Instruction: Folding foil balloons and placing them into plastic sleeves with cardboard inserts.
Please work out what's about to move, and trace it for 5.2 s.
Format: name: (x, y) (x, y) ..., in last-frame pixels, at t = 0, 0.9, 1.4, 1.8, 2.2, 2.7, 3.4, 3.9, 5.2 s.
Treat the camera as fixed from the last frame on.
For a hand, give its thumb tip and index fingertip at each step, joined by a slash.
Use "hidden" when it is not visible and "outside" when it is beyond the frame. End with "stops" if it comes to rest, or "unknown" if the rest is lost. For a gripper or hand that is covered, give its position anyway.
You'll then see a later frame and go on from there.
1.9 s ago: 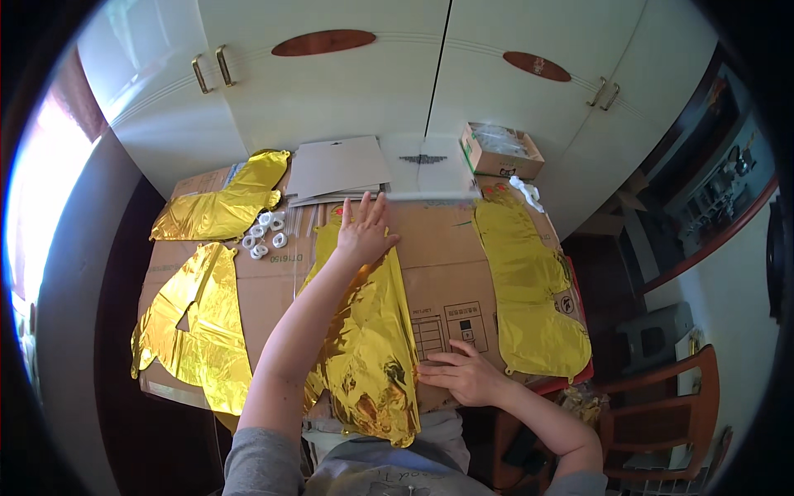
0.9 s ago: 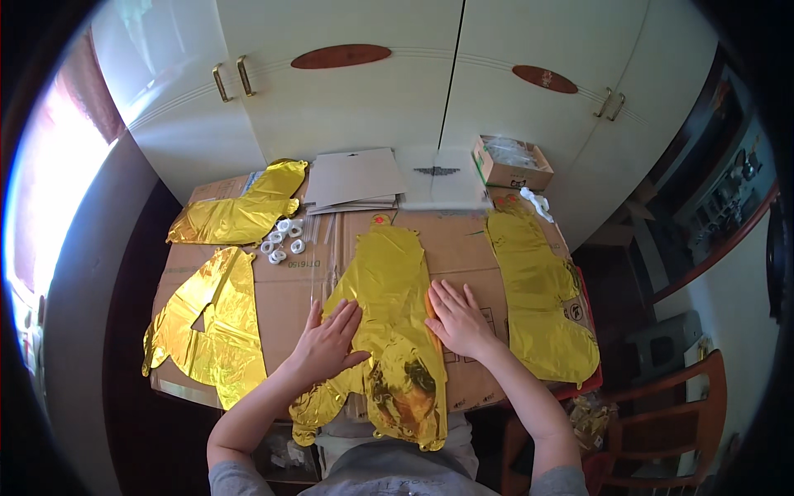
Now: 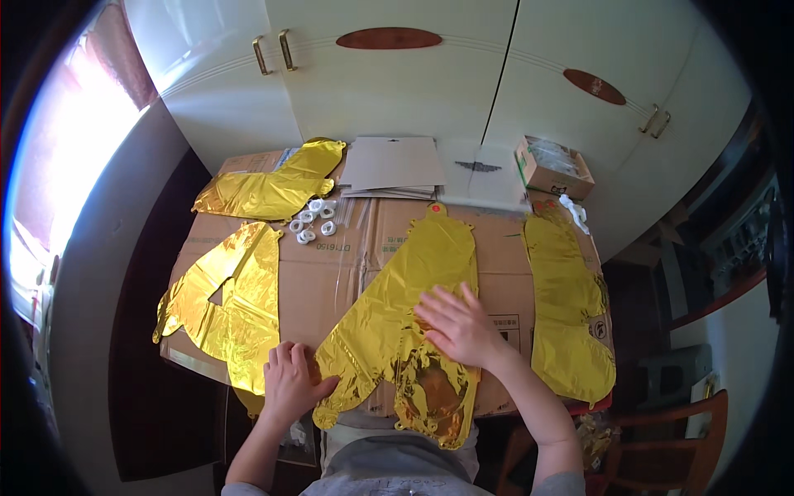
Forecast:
gold foil letter balloon: (419, 316) (438, 313) stops
left hand: (332, 380)/(304, 350) (449, 383)/(437, 375) (405, 317)/(403, 275) (405, 314)/(403, 269) (409, 326)/(405, 270) unknown
right hand: (427, 333)/(419, 308) (427, 327)/(436, 310) (441, 331)/(437, 328) (441, 331)/(439, 331) (443, 330)/(441, 329) (442, 332)/(439, 331) (442, 333)/(440, 333) (441, 334)/(438, 334) (438, 325)/(432, 315)

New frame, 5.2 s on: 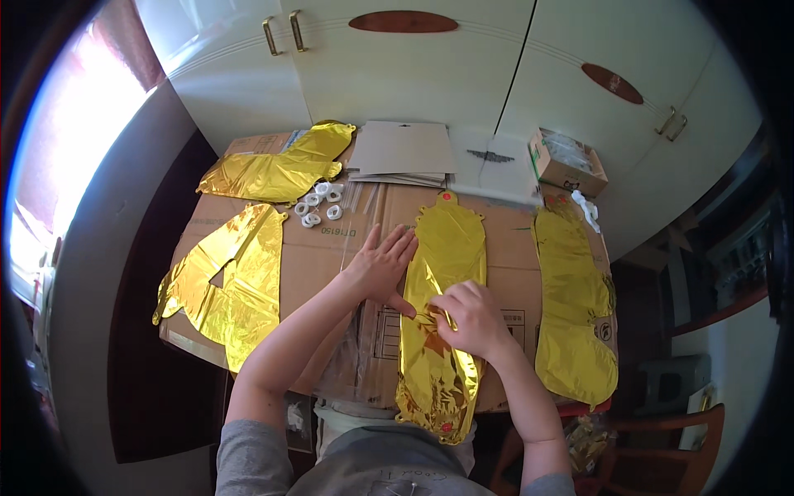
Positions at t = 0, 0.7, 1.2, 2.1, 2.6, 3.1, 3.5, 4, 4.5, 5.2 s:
left hand: (411, 316)/(411, 237) (414, 312)/(416, 236) (412, 314)/(413, 236) (422, 271)/(413, 224) (415, 228)/(403, 201) (395, 308)/(405, 263) (385, 384)/(388, 350) (389, 389)/(400, 358) stops
right hand: (442, 317)/(437, 306) (425, 339)/(400, 327) (430, 356)/(401, 356) (431, 372)/(397, 373) (431, 371)/(398, 372) (434, 359)/(403, 349) (448, 329)/(464, 307) (450, 343)/(452, 314) (451, 337)/(450, 315) (454, 333)/(448, 325)

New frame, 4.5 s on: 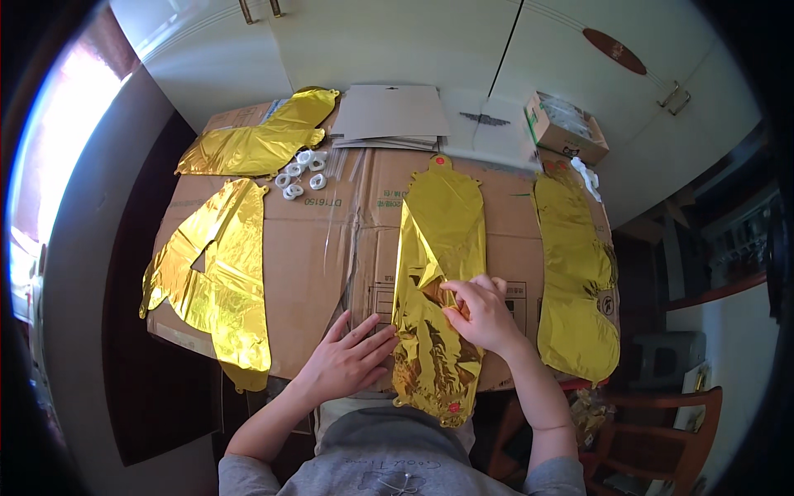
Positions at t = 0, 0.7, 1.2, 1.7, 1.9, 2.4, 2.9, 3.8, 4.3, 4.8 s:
left hand: (385, 371)/(397, 339) (381, 376)/(393, 339) (380, 374)/(395, 339) (380, 378)/(396, 344) (378, 382)/(397, 348) (380, 389)/(400, 352) (389, 365)/(404, 319) (386, 373)/(407, 342) (383, 375)/(406, 344) (380, 373)/(402, 343)
right hand: (448, 311)/(446, 288) (451, 307)/(444, 299) (451, 306)/(443, 299) (452, 305)/(443, 298) (451, 304)/(442, 298) (451, 305)/(443, 298) (449, 305)/(442, 299) (464, 283)/(457, 272) (458, 289)/(454, 274) (456, 289)/(450, 274)

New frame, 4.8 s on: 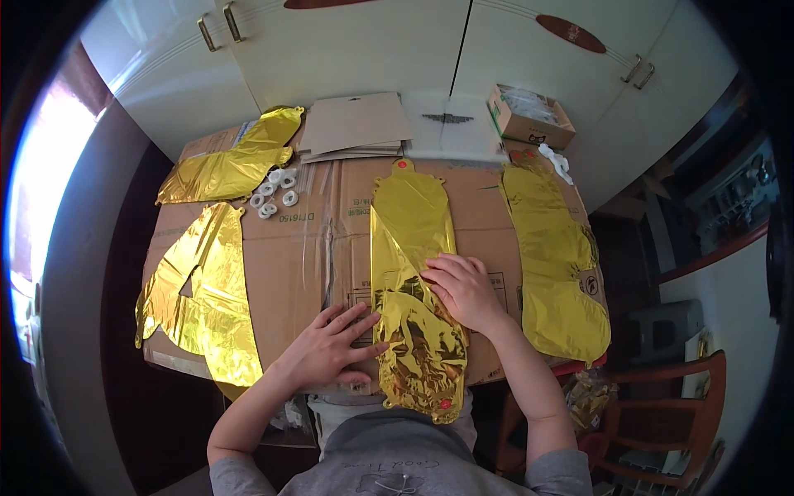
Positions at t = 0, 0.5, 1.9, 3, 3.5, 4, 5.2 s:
right hand: (434, 287)/(427, 273) (435, 287)/(427, 273) (410, 331)/(395, 317) (409, 330)/(395, 320) (410, 330)/(395, 319) (410, 329)/(395, 320) (392, 327)/(375, 307)

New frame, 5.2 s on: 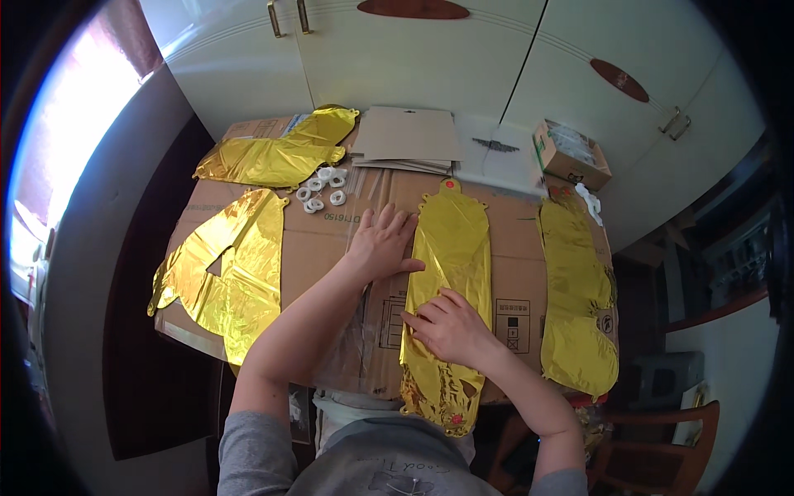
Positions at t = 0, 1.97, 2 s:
right hand: (418, 338)/(405, 315) (422, 372)/(398, 364) (422, 372)/(398, 364)

